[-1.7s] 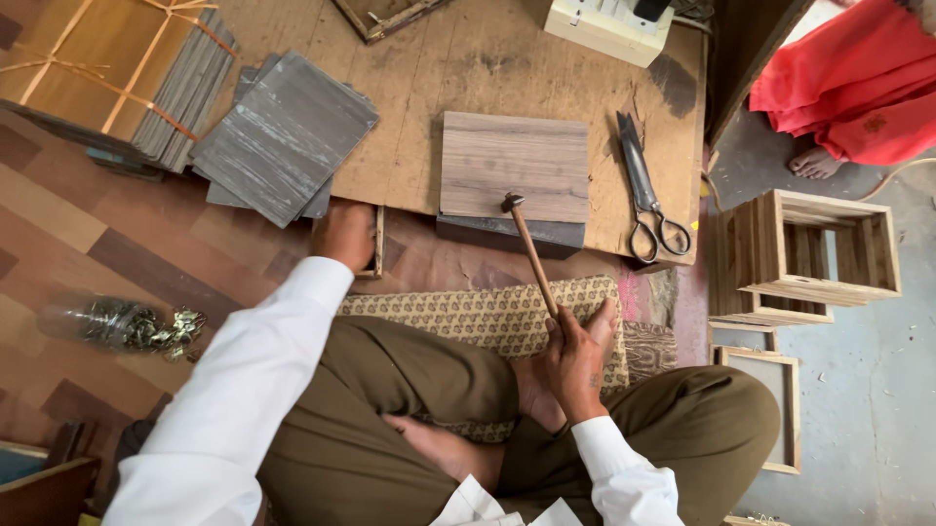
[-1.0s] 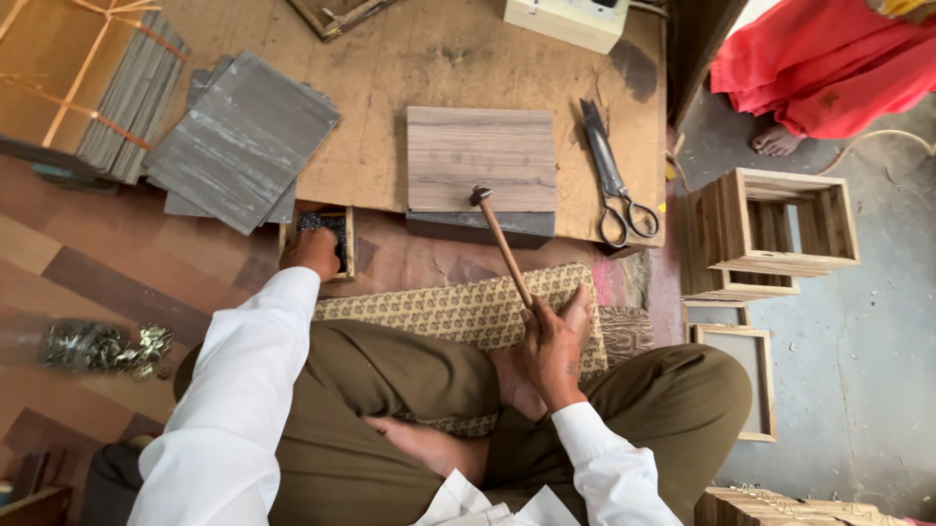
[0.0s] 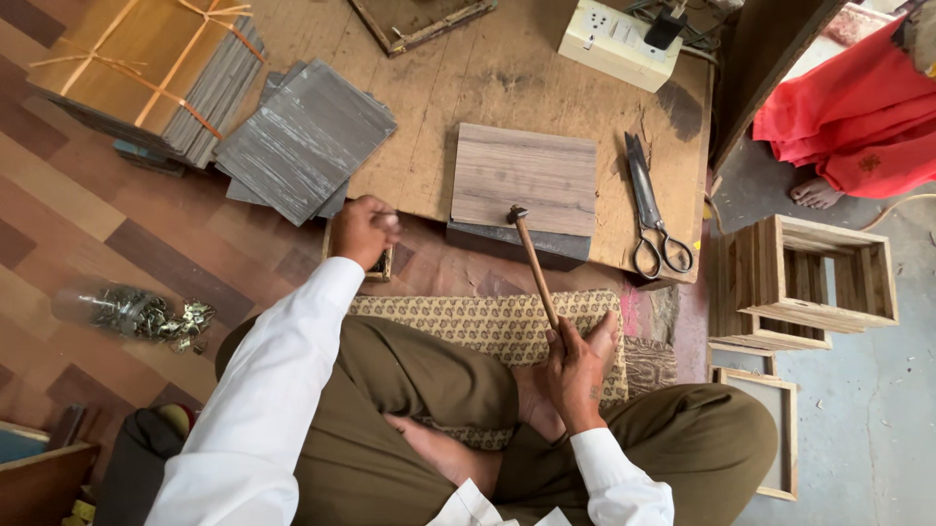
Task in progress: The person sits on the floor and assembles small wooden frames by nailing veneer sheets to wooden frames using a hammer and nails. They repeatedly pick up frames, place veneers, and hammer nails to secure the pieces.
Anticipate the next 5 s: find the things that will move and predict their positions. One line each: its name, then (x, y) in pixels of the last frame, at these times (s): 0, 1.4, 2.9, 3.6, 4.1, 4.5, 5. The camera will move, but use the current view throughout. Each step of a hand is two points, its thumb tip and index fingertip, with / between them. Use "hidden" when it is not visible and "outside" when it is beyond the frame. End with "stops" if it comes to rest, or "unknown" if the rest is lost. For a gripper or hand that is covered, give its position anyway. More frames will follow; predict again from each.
small hammer with wooden handle: (540, 281) (514, 268) (551, 302) (509, 402) stops
wooden frame with wood-grain veneer sheet: (524, 180) (524, 180) (524, 180) (527, 207) (499, 279) (513, 233) (514, 188)
left hand: (392, 217)/(393, 221) (472, 220)/(471, 215) (451, 210)/(457, 193) (481, 257)/(476, 250) (450, 214)/(440, 191) (430, 212)/(425, 202) (447, 216)/(438, 207)
right hand: (554, 334)/(562, 318) (537, 327)/(542, 307) (555, 367)/(550, 355) (549, 378)/(550, 356) (553, 339)/(550, 315) (580, 297)/(576, 285) (574, 235)/(590, 226)

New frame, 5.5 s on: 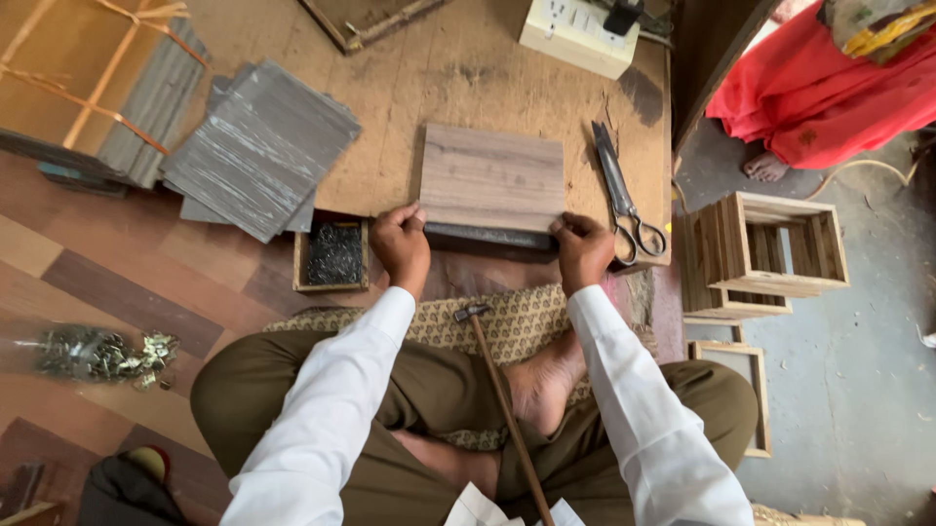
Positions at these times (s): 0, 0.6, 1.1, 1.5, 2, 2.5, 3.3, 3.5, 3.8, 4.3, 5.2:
small hammer with wooden handle: (503, 400) (503, 400) (503, 400) (503, 400) (503, 400) (503, 400) (503, 400) (503, 400) (503, 400) (503, 400) (580, 293)
left hand: (422, 210)/(417, 203) (415, 212)/(416, 210) (350, 267)/(349, 261) (343, 258)/(346, 250) (340, 262)/(348, 252) (366, 233)/(368, 225) (513, 237)/(511, 235) (527, 227)/(528, 227) (536, 216)/(540, 212) (544, 218)/(546, 217) (542, 224)/(545, 223)
right hand: (555, 221)/(566, 214) (556, 223)/(571, 214) (550, 241)/(554, 222) (545, 258)/(555, 221) (546, 266)/(558, 219) (545, 263)/(557, 220) (550, 268)/(561, 220) (553, 270)/(562, 220) (554, 270)/(563, 221) (551, 282)/(568, 243) (588, 350)/(595, 330)

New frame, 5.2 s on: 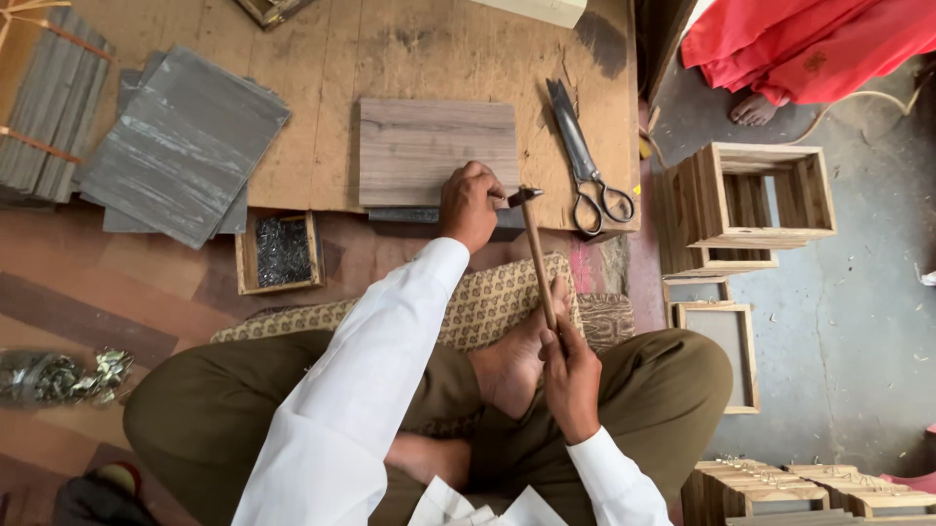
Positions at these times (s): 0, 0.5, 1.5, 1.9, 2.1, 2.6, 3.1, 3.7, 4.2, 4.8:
small hammer with wooden handle: (540, 272) (547, 260) (555, 250) (533, 255) (536, 261) (510, 255) (502, 254) stops
left hand: (495, 201)/(497, 199) (495, 199)/(497, 200) (478, 186)/(487, 178) (480, 191)/(489, 181) (460, 213)/(469, 191) (394, 210)/(398, 198) (296, 251)/(296, 243) (292, 263)/(301, 249) (297, 250)/(301, 240) (324, 220)/(325, 213)
right hand: (547, 333)/(555, 310) (555, 323)/(567, 299) (563, 321)/(573, 296) (552, 326)/(557, 301) (558, 325)/(565, 289) (533, 321)/(539, 296) (528, 320)/(531, 294) (528, 320)/(532, 294) (526, 319)/(531, 295) (536, 304)/(527, 293)

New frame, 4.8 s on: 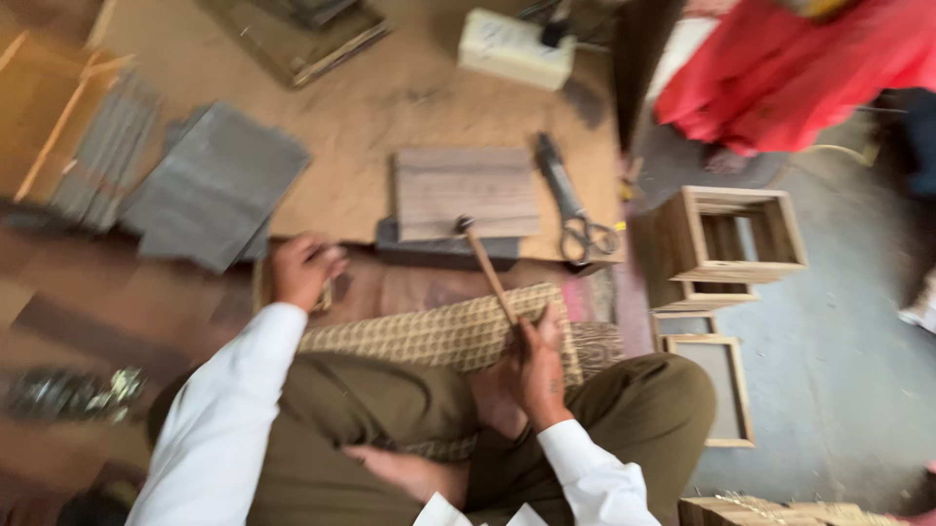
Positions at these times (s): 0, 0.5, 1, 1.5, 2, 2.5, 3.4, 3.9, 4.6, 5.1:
small hammer with wooden handle: (493, 281) (492, 284) (490, 282) (462, 284) (476, 270) (466, 272) (491, 368) (479, 402) (476, 402) (467, 378)
wooden frame with wood-grain veneer sheet: (467, 193) (467, 193) (467, 193) (467, 193) (467, 193) (467, 193) (467, 193) (463, 195) (434, 220) (443, 189)
left hand: (336, 248)/(338, 242) (404, 232)/(409, 228) (413, 234)/(412, 231) (411, 234)/(412, 230) (403, 238)/(408, 221) (397, 235)/(403, 214) (407, 246)/(416, 231) (405, 247)/(400, 225) (432, 271)/(405, 228) (421, 258)/(422, 230)
right hand: (529, 327)/(521, 318) (506, 333)/(515, 314) (504, 333)/(513, 314) (484, 332)/(490, 312) (491, 326)/(497, 307) (490, 324)/(494, 304) (505, 411)/(492, 409) (530, 249)/(549, 227) (438, 346)/(442, 323) (463, 408)/(474, 375)

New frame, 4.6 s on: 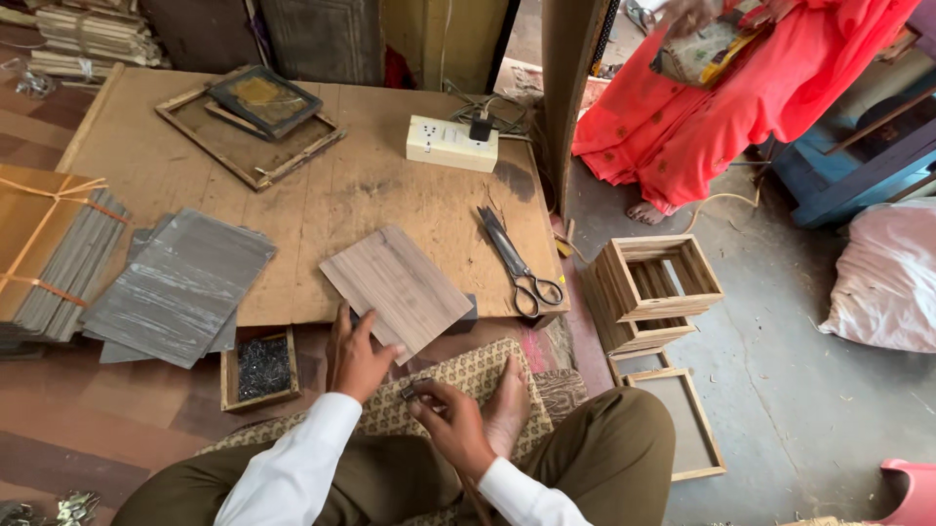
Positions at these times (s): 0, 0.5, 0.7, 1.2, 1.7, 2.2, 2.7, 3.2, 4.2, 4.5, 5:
small hammer with wooden handle: (456, 465) (445, 443) (445, 443) (457, 454) (465, 449) (466, 449) (473, 455) (471, 450) (466, 456) (474, 440) (454, 349)
wooden frame with wood-grain veneer sheet: (396, 292) (401, 265) (391, 260) stops
left hand: (400, 339)/(370, 302) (388, 328)/(387, 303) (357, 321)/(369, 301) (280, 363)/(286, 353) (274, 378)/(279, 372) (274, 375)/(273, 368) (272, 374)/(273, 368) (285, 358)/(283, 355) (394, 303)/(396, 301) stops
right hand: (412, 409)/(413, 387) (444, 469)/(451, 435) (444, 466)/(450, 435) (450, 457)/(453, 433) (453, 447)/(458, 425) (454, 450)/(460, 425) (458, 449)/(464, 431) (458, 448)/(464, 425) (472, 486)/(464, 478) (482, 475)/(473, 465) (481, 401)/(482, 384)

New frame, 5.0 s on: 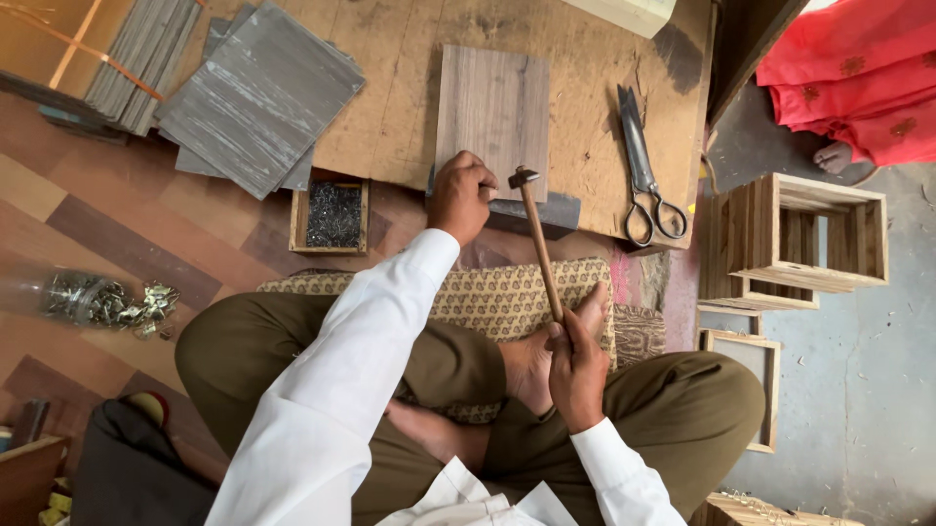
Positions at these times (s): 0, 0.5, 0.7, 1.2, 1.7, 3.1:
small hammer with wooden handle: (544, 262) (544, 250) (539, 256) (563, 253) (536, 258) (493, 390)
wooden frame with wood-grain veneer sheet: (493, 123) (493, 123) (493, 123) (493, 123) (493, 123) (602, 146)
left hand: (488, 190)/(491, 188) (485, 186)/(490, 189) (483, 189)/(489, 189) (467, 179)/(476, 167) (467, 180)/(477, 165) (354, 238)/(352, 228)
right hand: (557, 326)/(563, 308) (558, 325)/(563, 303) (555, 323)/(558, 306) (566, 324)/(575, 304) (562, 317)/(566, 300) (627, 271)/(629, 236)

